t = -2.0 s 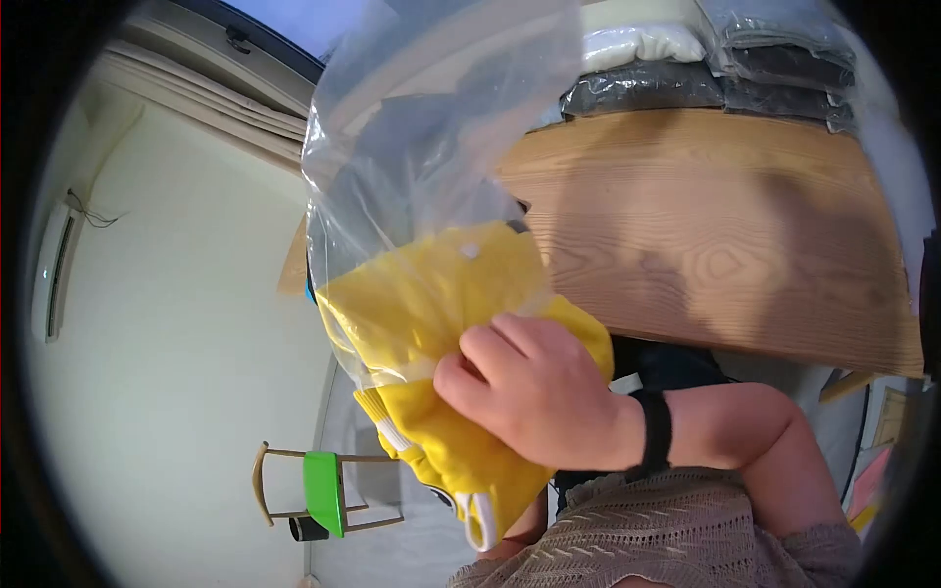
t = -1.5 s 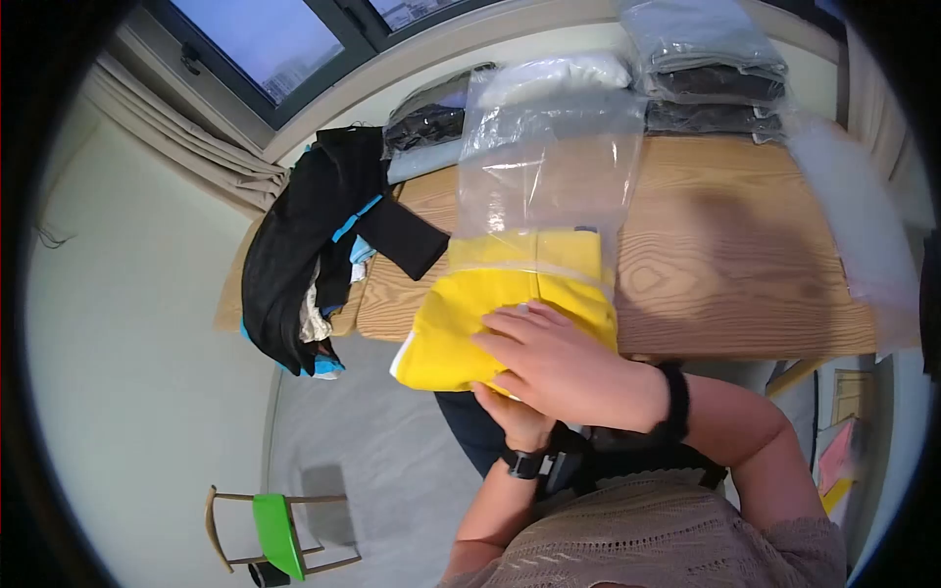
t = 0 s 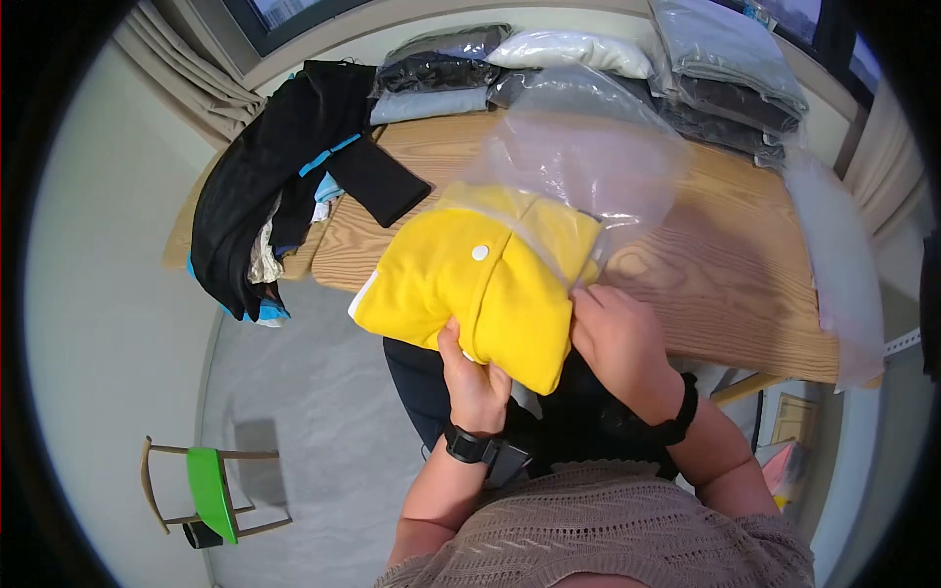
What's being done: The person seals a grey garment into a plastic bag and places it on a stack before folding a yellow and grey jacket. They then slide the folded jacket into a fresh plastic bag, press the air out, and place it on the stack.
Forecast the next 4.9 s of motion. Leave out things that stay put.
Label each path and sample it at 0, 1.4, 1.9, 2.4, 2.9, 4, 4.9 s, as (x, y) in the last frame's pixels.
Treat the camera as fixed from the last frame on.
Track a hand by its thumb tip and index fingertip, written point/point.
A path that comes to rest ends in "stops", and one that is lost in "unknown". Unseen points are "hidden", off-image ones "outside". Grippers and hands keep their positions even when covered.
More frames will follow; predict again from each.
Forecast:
yellow and grey jacket: (482, 282) (514, 283) (504, 266) (520, 199) (600, 253) (603, 267) (581, 247)
clear plastic bag: (566, 176) (492, 137) (504, 165) (455, 55) (543, 142) (584, 132) (578, 148)
left hand: (451, 317)/(476, 290) (547, 329)/(534, 287) (530, 333)/(524, 282) (543, 341)/(521, 229) (646, 350)/(665, 294) (647, 211)/(648, 204) (456, 277)/(450, 264)
right hand: (579, 319)/(575, 295) (472, 210)/(478, 207) (509, 321)/(499, 211) (565, 313)/(577, 217) (736, 298)/(726, 256) (629, 327)/(632, 266) (629, 332)/(632, 258)

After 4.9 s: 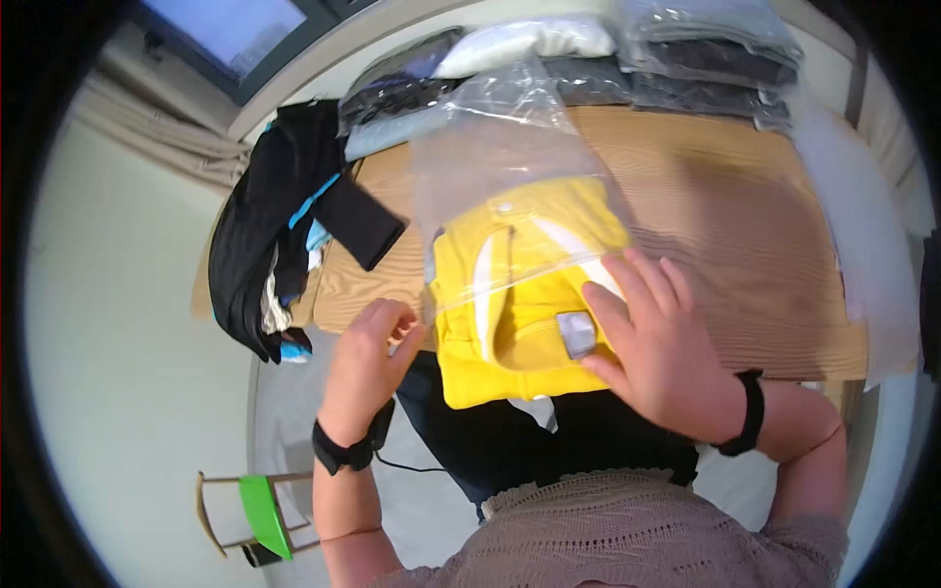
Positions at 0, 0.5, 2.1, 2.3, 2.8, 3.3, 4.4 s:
yellow and grey jacket: (526, 291) (517, 295) (581, 390) (621, 395) (624, 361) (629, 360) hidden
clear plastic bag: (507, 176) (479, 185) (507, 245) (552, 262) (588, 243) (601, 243) (776, 557)
left hand: (415, 331)/(407, 320) (430, 321)/(425, 313) (413, 370)/(442, 373) (469, 363)/(499, 366) (510, 367)/(512, 365) (519, 365)/(513, 370) unknown
right hand: (591, 376)/(587, 295) (517, 380)/(482, 353) (691, 386)/(682, 353) (728, 413)/(724, 362) (750, 340)/(721, 331) (735, 341)/(721, 327) unknown

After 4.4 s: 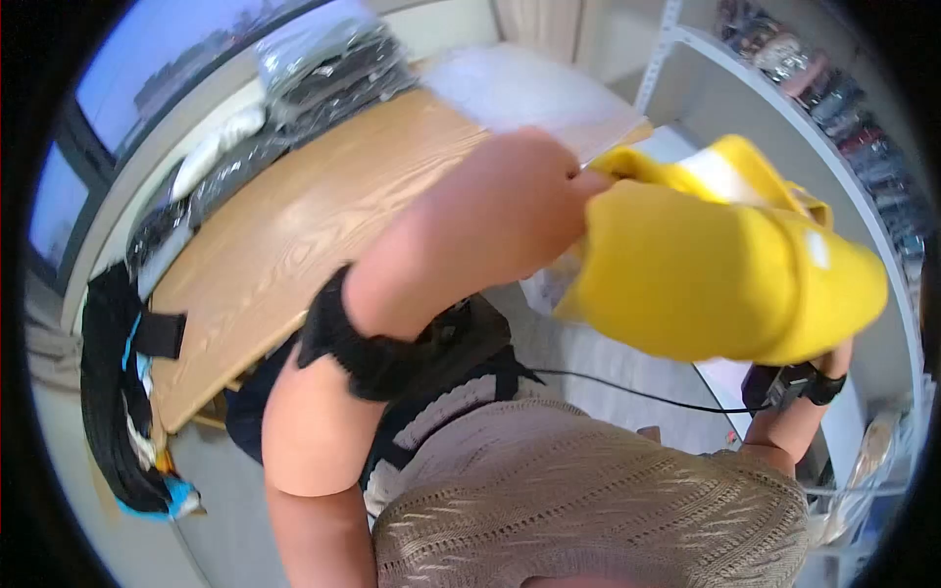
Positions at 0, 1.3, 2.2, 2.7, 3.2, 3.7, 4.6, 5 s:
yellow and grey jacket: (713, 257) (585, 275) (572, 293) (525, 270) (341, 244) (250, 236) (234, 255) (247, 259)
clear plastic bag: (556, 282) (575, 320) (572, 270) (492, 204) (336, 239) (269, 261) (244, 261) (253, 267)
left hand: (579, 195)/(568, 195) (496, 262)/(487, 267) (478, 239)/(461, 254) (216, 133)/(240, 143) unknown
right hand: (797, 274)/(789, 270) (654, 283)/(656, 292) (675, 252)/(683, 277) (689, 25)/(683, 51) unknown

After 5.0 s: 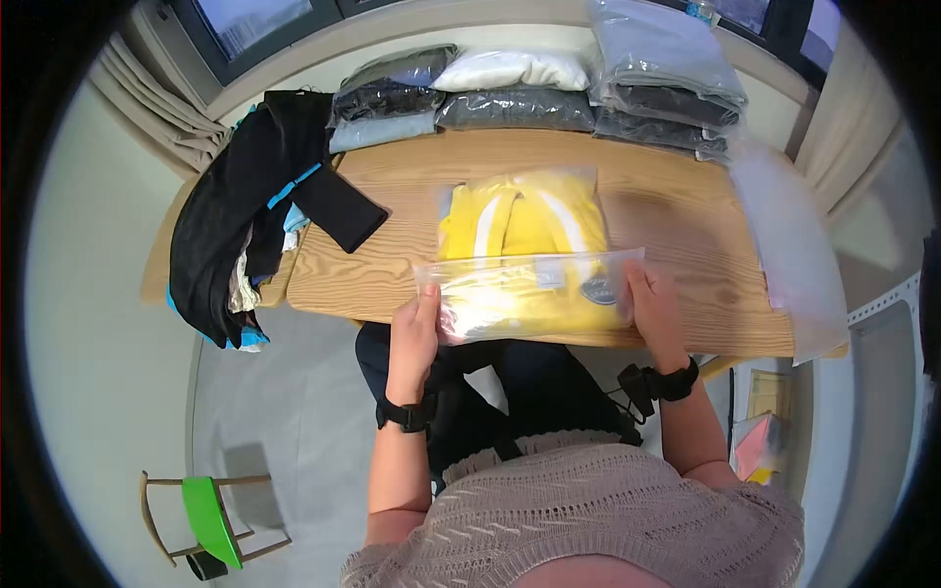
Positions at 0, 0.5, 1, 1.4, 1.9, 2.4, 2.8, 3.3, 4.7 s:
yellow and grey jacket: (525, 250) (515, 236) (497, 230) (504, 227) (515, 226) (516, 221) (512, 230) (515, 237) (475, 197)
clear plastic bag: (525, 262) (521, 246) (502, 242) (508, 232) (518, 232) (518, 228) (515, 236) (518, 245) (475, 197)
left hand: (426, 285)/(451, 308) (437, 283)/(460, 307) (429, 289)/(452, 314) (489, 268)/(487, 220) (497, 274)/(502, 234) unknown
right hand: (629, 265)/(624, 293) (640, 254)/(631, 278) (512, 268)/(510, 238) (508, 259)/(508, 235) (536, 269)/(537, 230) (537, 271)/(536, 231) (541, 280)/(541, 235) (517, 333)/(508, 285) (561, 181)/(544, 181)

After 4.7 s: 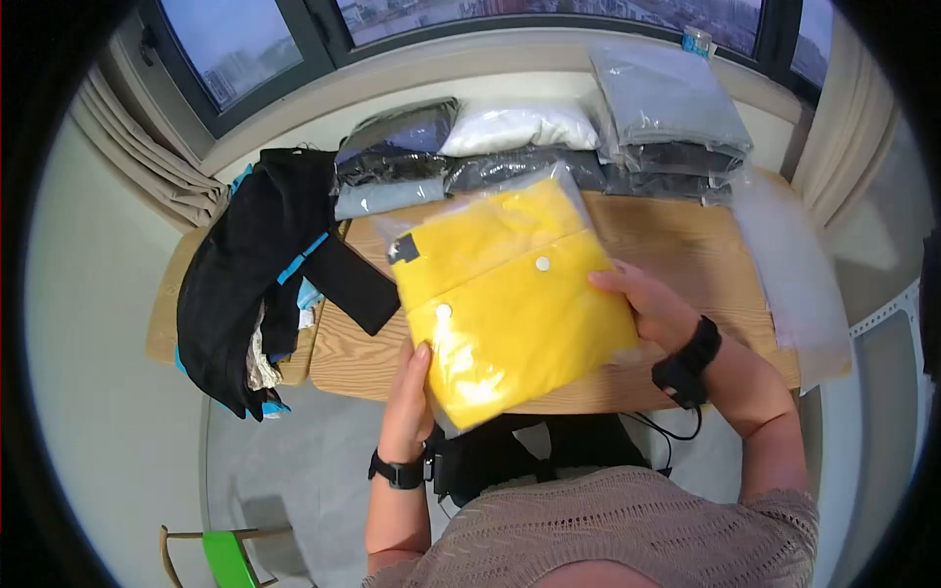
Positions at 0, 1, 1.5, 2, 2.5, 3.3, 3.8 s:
yellow and grey jacket: (507, 294) (504, 248) (515, 98) (520, 93) (511, 98) stops
clear plastic bag: (507, 294) (507, 251) (515, 98) (520, 93) (511, 98) stops
black garment: (243, 257) (243, 257) (243, 257) (243, 257) (243, 257) (236, 262) (359, 298)
left hand: (420, 345)/(432, 326) (436, 298)/(431, 279) (472, 118)/(454, 100) (476, 113)/(456, 99) (330, 191)/(310, 180) (249, 255)/(253, 251) (494, 349)/(511, 340)
right hand: (592, 277)/(572, 271) (596, 311)/(586, 272) (563, 122)/(563, 106) (577, 94)/(566, 97) (562, 212)/(547, 226) (536, 247)/(526, 247) (506, 322)/(489, 303)

